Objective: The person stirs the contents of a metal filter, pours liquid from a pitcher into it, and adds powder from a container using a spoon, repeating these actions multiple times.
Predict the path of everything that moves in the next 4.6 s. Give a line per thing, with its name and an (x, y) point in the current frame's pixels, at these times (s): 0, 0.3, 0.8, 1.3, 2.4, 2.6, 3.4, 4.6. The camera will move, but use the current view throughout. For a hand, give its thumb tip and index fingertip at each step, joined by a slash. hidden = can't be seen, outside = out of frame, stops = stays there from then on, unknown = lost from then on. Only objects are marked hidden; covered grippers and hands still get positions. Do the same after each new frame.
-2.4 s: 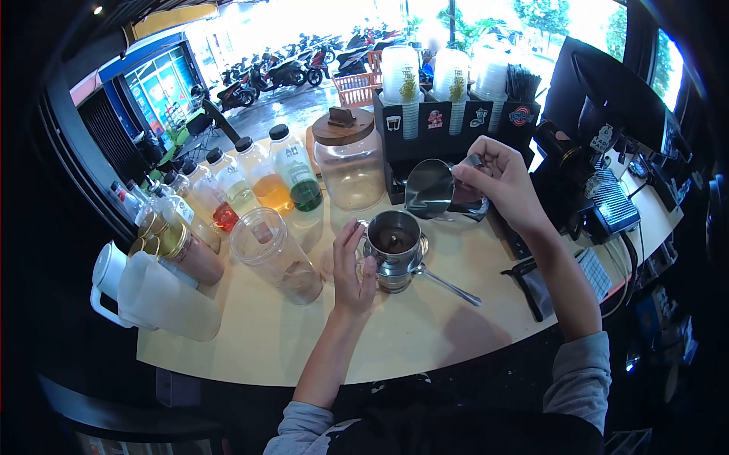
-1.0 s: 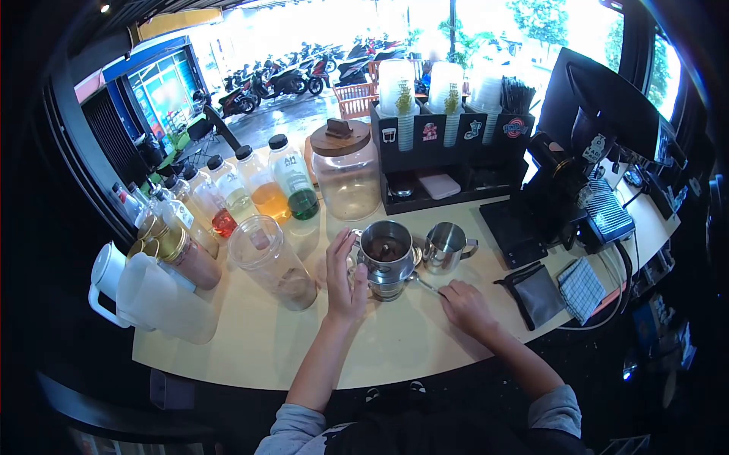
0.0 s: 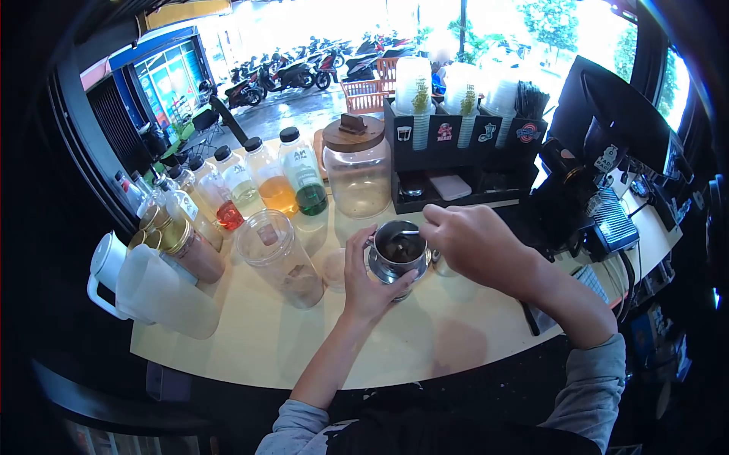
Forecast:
metal spoon: (415, 233) (411, 233) (414, 235) (411, 227) (416, 235) (414, 229) (419, 219) (417, 205)
right hand: (445, 240)/(445, 242) (443, 239)/(444, 240) (446, 238)/(445, 239) (416, 226)/(419, 225) (417, 246)/(419, 235) (417, 239)/(420, 232) (434, 216)/(427, 225) (410, 169)/(418, 201)

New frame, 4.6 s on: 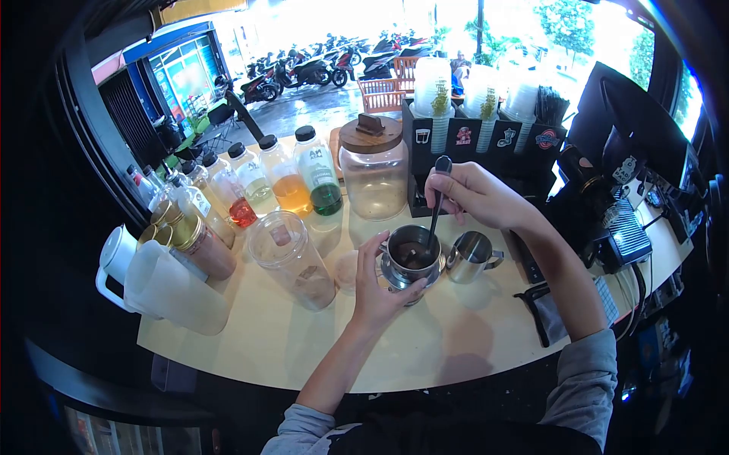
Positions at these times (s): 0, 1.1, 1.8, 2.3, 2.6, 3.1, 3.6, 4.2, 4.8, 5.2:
small steel pitcher: (468, 257) (468, 257) (468, 257) (468, 257) (468, 257) (468, 257) (468, 257) (468, 257) (502, 254) (512, 223)
metal spoon: (435, 213) (436, 228) (442, 252) (435, 250) (431, 248) (433, 244) (422, 246) (396, 231) (385, 224) (384, 212)
left hand: (425, 283)/(384, 233) (423, 282)/(385, 233) (422, 283)/(386, 234) (423, 283)/(385, 234) (424, 283)/(386, 233) (423, 283)/(386, 234) (411, 260)/(397, 225) (404, 239)/(402, 227) (387, 220)/(375, 222) (385, 206)/(375, 209)
right hand: (430, 176)/(436, 209) (434, 224)/(441, 222) (448, 268)/(457, 259) (442, 266)/(446, 250) (443, 269)/(440, 254) (442, 257)/(437, 246) (415, 257)/(420, 247) (500, 259)/(499, 257) (503, 233)/(504, 242) (489, 186)/(499, 192)

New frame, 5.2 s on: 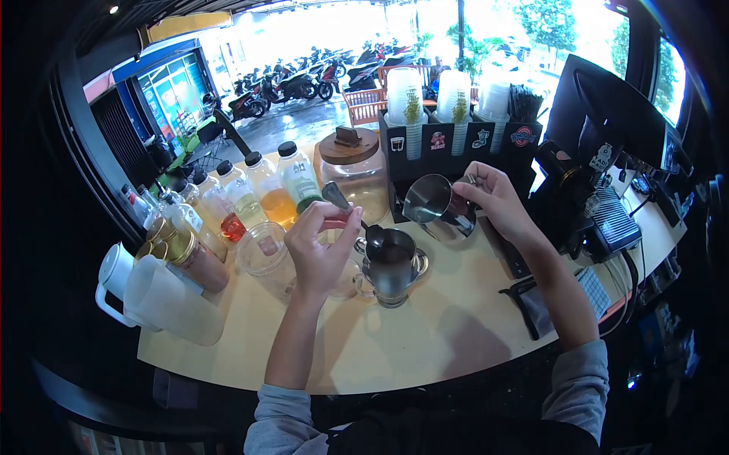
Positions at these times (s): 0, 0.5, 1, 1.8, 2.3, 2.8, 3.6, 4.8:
small steel pitcher: (440, 208) (424, 208) (423, 208) (423, 209) (429, 204) (434, 212) (440, 214) (460, 258)
metal spoon: (355, 216) (358, 214) (360, 215) (363, 217) (365, 219) (363, 224) (371, 230) (374, 247)
left hand: (356, 210)/(347, 214) (360, 209)/(350, 213) (360, 208)/(351, 213) (364, 214)/(354, 217) (367, 218)/(359, 218) (365, 220)/(357, 221) (373, 228)/(364, 231) (372, 249)/(368, 241)
right hand: (455, 185)/(466, 190) (427, 193)/(443, 191) (421, 196)/(439, 193) (418, 197)/(442, 193) (428, 190)/(449, 187) (431, 199)/(456, 195) (439, 202)/(463, 198) (482, 252)/(487, 259)

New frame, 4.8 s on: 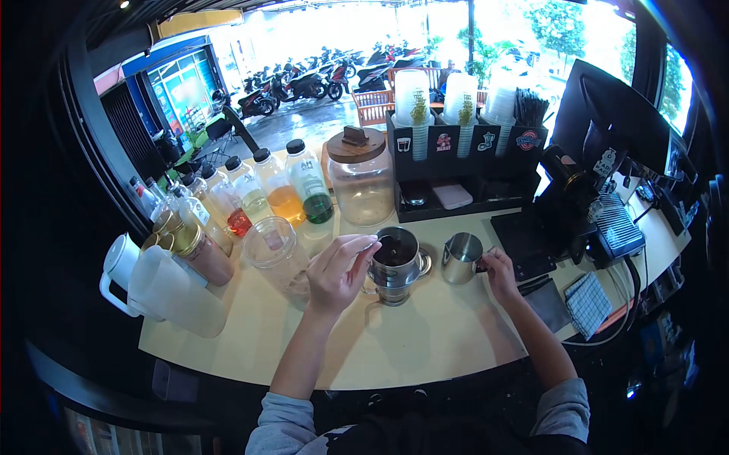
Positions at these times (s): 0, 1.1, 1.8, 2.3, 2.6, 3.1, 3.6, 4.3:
small steel pitcher: (462, 258) (441, 259) stops
metal spoon: (377, 242) (410, 248) (411, 241) (414, 241) (418, 242) (411, 240) (419, 235) (423, 236)
left hand: (374, 245)/(371, 236) (400, 277)/(381, 223) stops
right hand: (485, 253)/(489, 261) (425, 260)/(420, 254) (426, 254)/(420, 251) (432, 247)/(427, 243) (435, 245)/(431, 244) (422, 252)/(417, 247) (436, 230)/(428, 231) (440, 228)/(430, 233)

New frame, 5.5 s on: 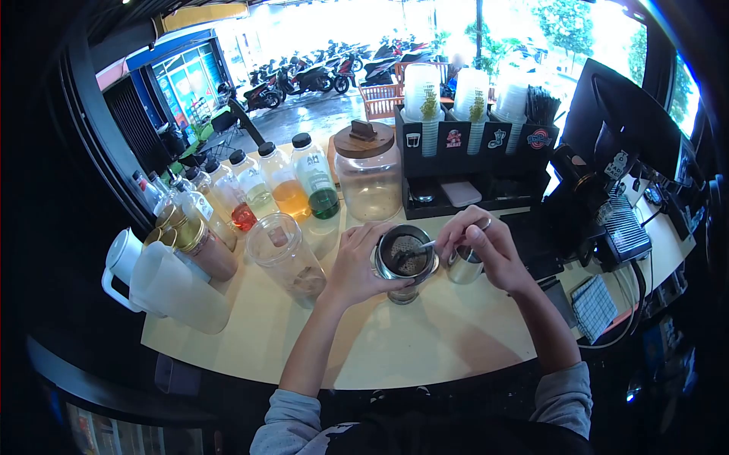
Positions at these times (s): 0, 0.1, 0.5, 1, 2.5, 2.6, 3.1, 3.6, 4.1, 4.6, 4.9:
metal spoon: (431, 245) (433, 242) (433, 242) (435, 238) (421, 263) (411, 269) (418, 266) (411, 265) (409, 267) (419, 259) (417, 258)
right hand: (468, 228)/(453, 238) (474, 217)/(461, 230) (461, 205)/(450, 216) (453, 197)/(444, 213) (433, 307)/(427, 291) (429, 312)/(423, 297) (421, 304)/(416, 290) (419, 308)/(414, 294) (423, 308)/(420, 294) (436, 286)/(431, 276) (427, 281)/(424, 268)

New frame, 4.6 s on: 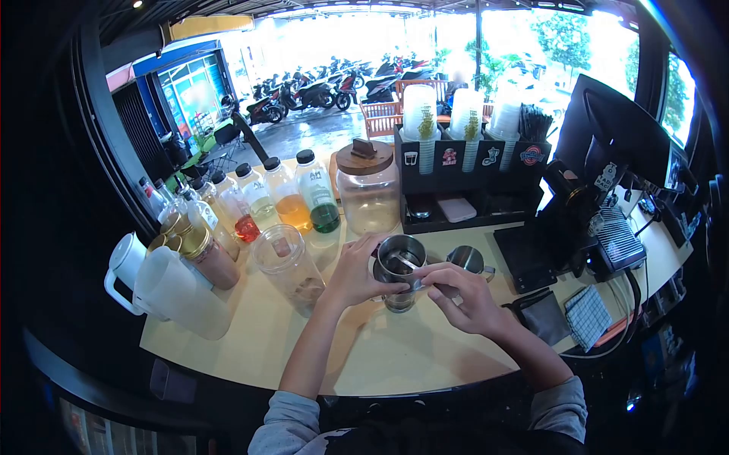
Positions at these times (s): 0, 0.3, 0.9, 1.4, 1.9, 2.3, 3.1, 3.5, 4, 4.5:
small steel pitcher: (466, 263) (466, 263) (466, 263) (466, 263) (475, 259) (455, 227) (432, 223) (432, 222) (433, 221) (439, 217)
metal spoon: (413, 267) (411, 266) (402, 264) (387, 242) (370, 239) (361, 230) (364, 232) (366, 233) (368, 234) (376, 240)
left hand: (406, 288)/(393, 238) (404, 289)/(394, 240) (402, 267)/(403, 251) (392, 248)/(390, 238) (371, 237)/(363, 234) (361, 227)/(353, 227) unknown
right hand: (430, 292)/(425, 283) (420, 287)/(418, 275) (407, 272)/(409, 258) (488, 261)/(487, 262) (492, 247)/(492, 260) (469, 192)/(475, 206) (427, 195)/(445, 204) (424, 197)/(445, 203) (425, 195)/(445, 203) (430, 193)/(446, 202)

